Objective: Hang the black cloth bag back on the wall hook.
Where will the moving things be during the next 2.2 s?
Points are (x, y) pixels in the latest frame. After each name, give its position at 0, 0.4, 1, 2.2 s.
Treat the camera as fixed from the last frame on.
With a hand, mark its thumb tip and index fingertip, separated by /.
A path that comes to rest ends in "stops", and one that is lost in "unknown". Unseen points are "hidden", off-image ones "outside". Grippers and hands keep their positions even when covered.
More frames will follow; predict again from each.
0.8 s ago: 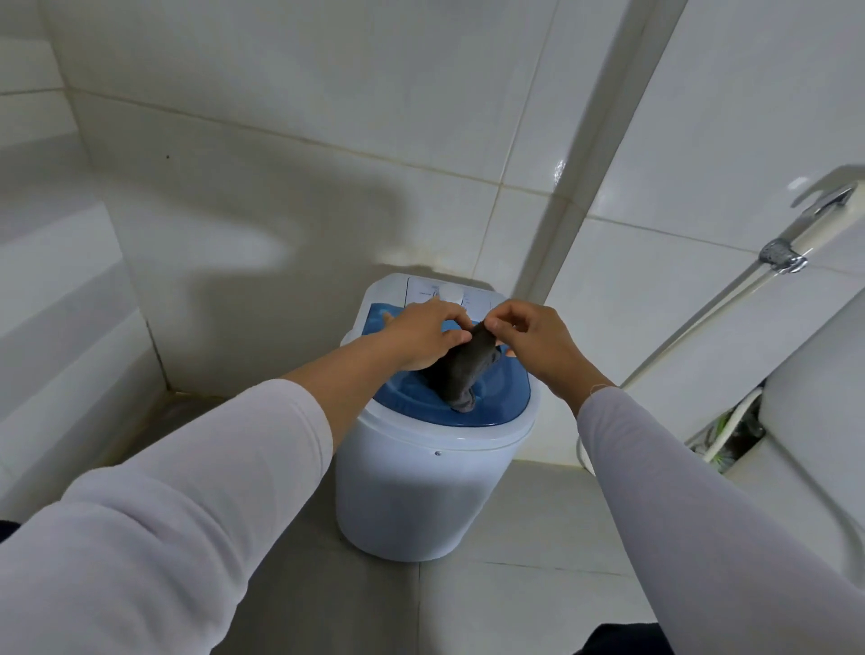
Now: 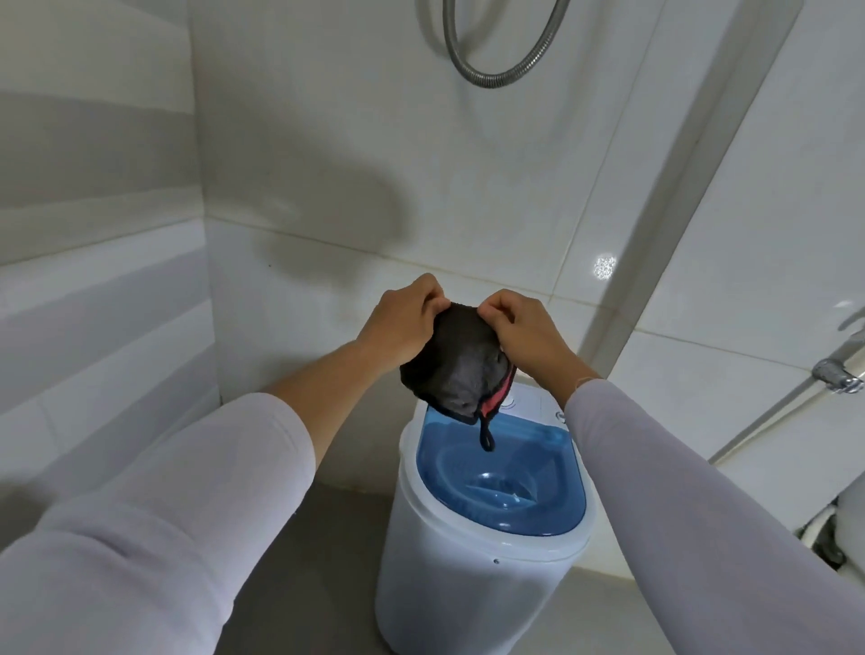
black cloth bag: (458, 365) (381, 339) (329, 261) outside
left hand: (440, 294)/(438, 308) (368, 272)/(367, 284) (318, 237)/(302, 274) outside
right hand: (482, 303)/(475, 314) (402, 295)/(396, 313) (335, 218)/(335, 227) outside

